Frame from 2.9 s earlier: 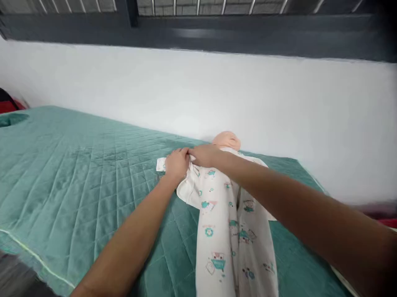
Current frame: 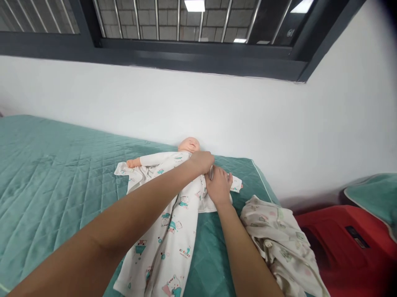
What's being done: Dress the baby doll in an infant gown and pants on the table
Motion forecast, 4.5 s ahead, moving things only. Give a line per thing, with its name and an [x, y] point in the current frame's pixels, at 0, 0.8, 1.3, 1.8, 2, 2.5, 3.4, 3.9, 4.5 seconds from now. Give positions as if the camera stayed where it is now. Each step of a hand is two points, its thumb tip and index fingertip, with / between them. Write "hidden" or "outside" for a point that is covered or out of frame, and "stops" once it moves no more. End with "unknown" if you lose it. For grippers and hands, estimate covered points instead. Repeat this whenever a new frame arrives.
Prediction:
white baby top with teal print: [208, 198] [208, 198] [206, 193] [205, 193] [206, 194] [207, 195] [203, 189] [205, 192] [207, 192]
left hand: [205, 166]/[208, 165] [207, 176]/[208, 171] unknown
right hand: [208, 172]/[210, 167] [209, 173]/[212, 167] [216, 175]/[216, 168] [216, 171]/[217, 170] [219, 171]/[220, 171] [219, 173]/[221, 172] [225, 172]/[225, 171] [222, 170]/[224, 170] [225, 168]/[230, 165]

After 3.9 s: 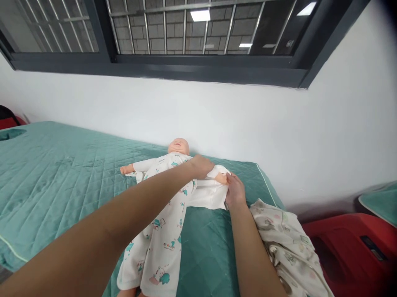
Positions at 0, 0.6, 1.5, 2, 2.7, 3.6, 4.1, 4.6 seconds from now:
left hand: [207, 174]/[208, 171] [198, 170]/[199, 166] [167, 168]/[168, 156] [164, 166]/[168, 163] [160, 163]/[166, 163] [170, 172]/[172, 161] stops
right hand: [226, 173]/[227, 174] [228, 171]/[233, 169] [180, 177]/[186, 163] [178, 180]/[187, 163] [175, 180]/[184, 163] stops

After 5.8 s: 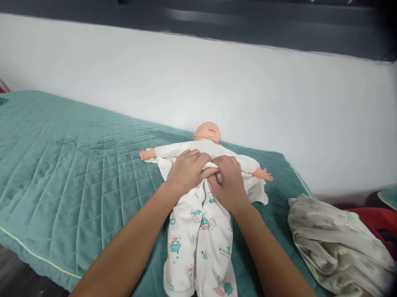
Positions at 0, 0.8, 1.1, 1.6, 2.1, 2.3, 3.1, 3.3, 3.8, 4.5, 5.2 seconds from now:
white baby pants with teal print: [200, 231] [201, 231] [202, 235] [202, 240] [204, 217] [204, 220] [202, 230] [202, 233] [200, 238] stops
left hand: [217, 166]/[206, 164] [186, 167]/[179, 183] [178, 189]/[177, 195] [181, 189]/[180, 193] [189, 166]/[188, 173] [186, 179]/[183, 190] [184, 205]/[181, 214] [183, 226]/[179, 230] [183, 225]/[180, 223] [184, 230]/[182, 215] [184, 232]/[182, 213]
right hand: [213, 171]/[210, 169] [215, 172]/[217, 182] [218, 176]/[222, 190] [225, 194]/[229, 208] [217, 193]/[224, 189] [216, 194]/[225, 197] [219, 216]/[221, 218] [220, 218]/[221, 214] [221, 238]/[222, 238] [221, 234]/[221, 231] [222, 235]/[221, 232]

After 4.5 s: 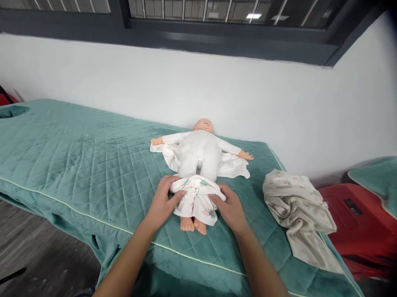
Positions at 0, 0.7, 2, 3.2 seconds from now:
white baby pants with teal print: [196, 198] [196, 198] [197, 198] outside
left hand: [184, 189]/[182, 181] [184, 190]/[182, 180] [193, 225]/[187, 186] [148, 255]/[150, 245]
right hand: [210, 192]/[210, 193] [210, 192]/[210, 193] [199, 227]/[206, 188] [228, 276]/[235, 267]

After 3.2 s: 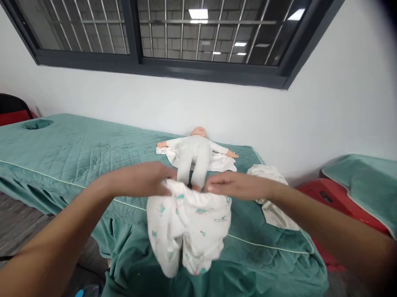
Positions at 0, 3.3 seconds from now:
white baby top with teal print: [220, 163] [205, 159]
white baby pants with teal print: [188, 224] [167, 182]
left hand: [169, 191]/[169, 189] [171, 176]/[170, 171]
right hand: [208, 190]/[215, 199] [192, 149]/[197, 150]

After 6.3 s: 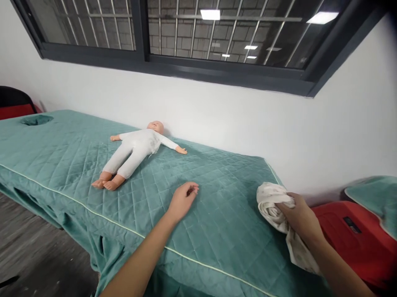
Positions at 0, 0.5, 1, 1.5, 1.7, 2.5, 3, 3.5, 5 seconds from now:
cream infant gown: [287, 227] [198, 196] [206, 198] [204, 204] [202, 203] [198, 196] [192, 184] [209, 184] [206, 187]
cream baby pants: hidden hidden hidden [192, 177] [191, 179] [315, 237] [300, 241] stops
left hand: [197, 189]/[200, 186] [192, 188]/[182, 169] [183, 190]/[186, 176] [182, 179]/[184, 175] [180, 178]/[182, 174] [176, 178]/[178, 175] [197, 151]/[193, 154] [199, 139]/[205, 133] [196, 165]/[195, 159]
right hand: [278, 199]/[283, 193] [199, 174]/[195, 168] [215, 161]/[214, 156] [188, 188]/[194, 170] [192, 188]/[193, 174] [307, 218]/[311, 219] [267, 202]/[273, 183] [250, 144]/[233, 142] [215, 172]/[223, 165]

